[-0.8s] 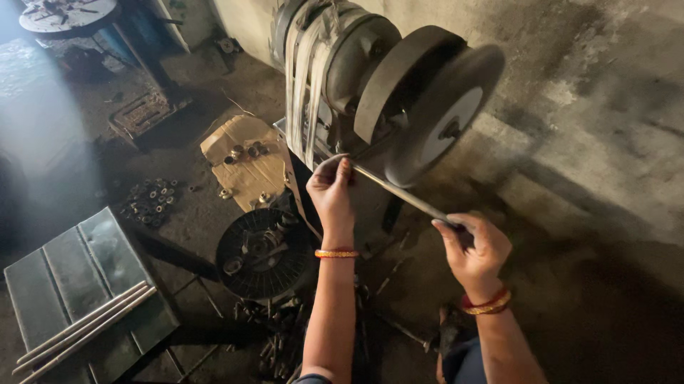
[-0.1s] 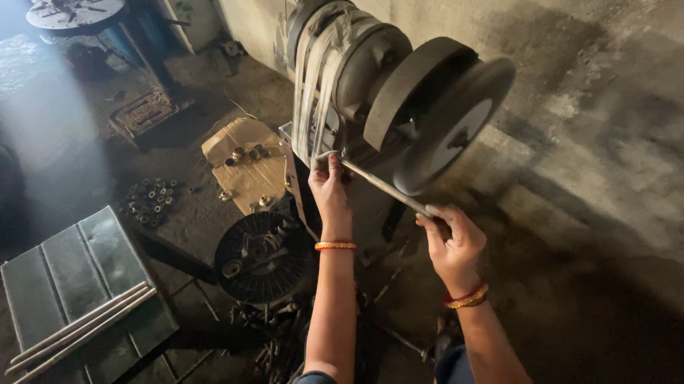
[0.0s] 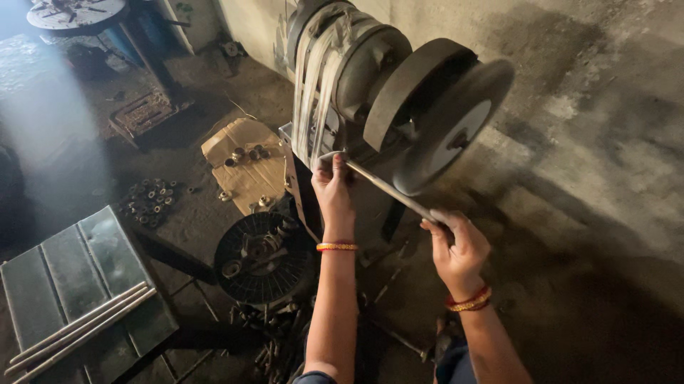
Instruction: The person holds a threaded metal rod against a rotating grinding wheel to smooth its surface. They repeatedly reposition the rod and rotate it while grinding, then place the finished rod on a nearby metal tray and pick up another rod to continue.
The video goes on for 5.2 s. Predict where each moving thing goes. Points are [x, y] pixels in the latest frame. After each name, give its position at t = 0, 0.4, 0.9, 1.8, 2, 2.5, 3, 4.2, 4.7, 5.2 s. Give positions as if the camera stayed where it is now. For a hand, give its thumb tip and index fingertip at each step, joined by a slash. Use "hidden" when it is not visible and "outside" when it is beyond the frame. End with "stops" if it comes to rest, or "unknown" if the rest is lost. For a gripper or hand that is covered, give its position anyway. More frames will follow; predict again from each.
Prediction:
metal rod: [393, 191] [408, 201] [389, 188] [402, 198] [397, 194] [409, 201] [399, 194] [399, 196] [405, 198] [413, 202]
left hand: [337, 155]/[343, 155] [353, 158]/[359, 159] [336, 156]/[342, 155] [350, 159]/[354, 158] [343, 158]/[346, 155] [357, 162]/[360, 162] [347, 158]/[352, 160] [346, 155]/[351, 159] [353, 157]/[355, 162] [363, 164]/[363, 166]
right hand: [429, 220]/[437, 213] [438, 231]/[452, 226] [417, 211]/[432, 203] [429, 223]/[450, 219] [422, 216]/[441, 214] [439, 229]/[458, 227] [426, 217]/[446, 220] [433, 216]/[443, 223] [442, 215]/[446, 225] [453, 225]/[459, 233]

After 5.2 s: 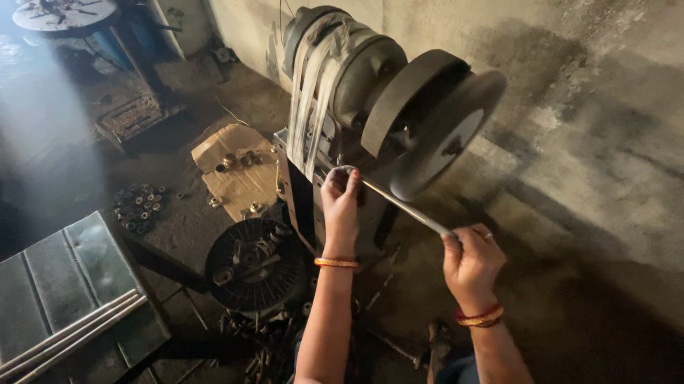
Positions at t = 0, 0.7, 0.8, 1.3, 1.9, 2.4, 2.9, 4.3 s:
metal rod: [406, 208] [399, 203] [406, 210] [395, 202] [398, 202] [413, 212] [386, 196] [391, 196]
left hand: [356, 171]/[356, 172] [352, 168]/[351, 162] [359, 171]/[359, 164] [347, 168]/[347, 159] [350, 168]/[349, 164] [367, 174]/[365, 173] [339, 167]/[338, 158] [343, 167]/[341, 160]
right hand: [446, 230]/[452, 238] [426, 232]/[444, 232] [433, 239]/[452, 237] [421, 225]/[438, 223] [425, 220]/[439, 224] [447, 234]/[458, 242] [413, 217]/[430, 216] [420, 215]/[434, 214]

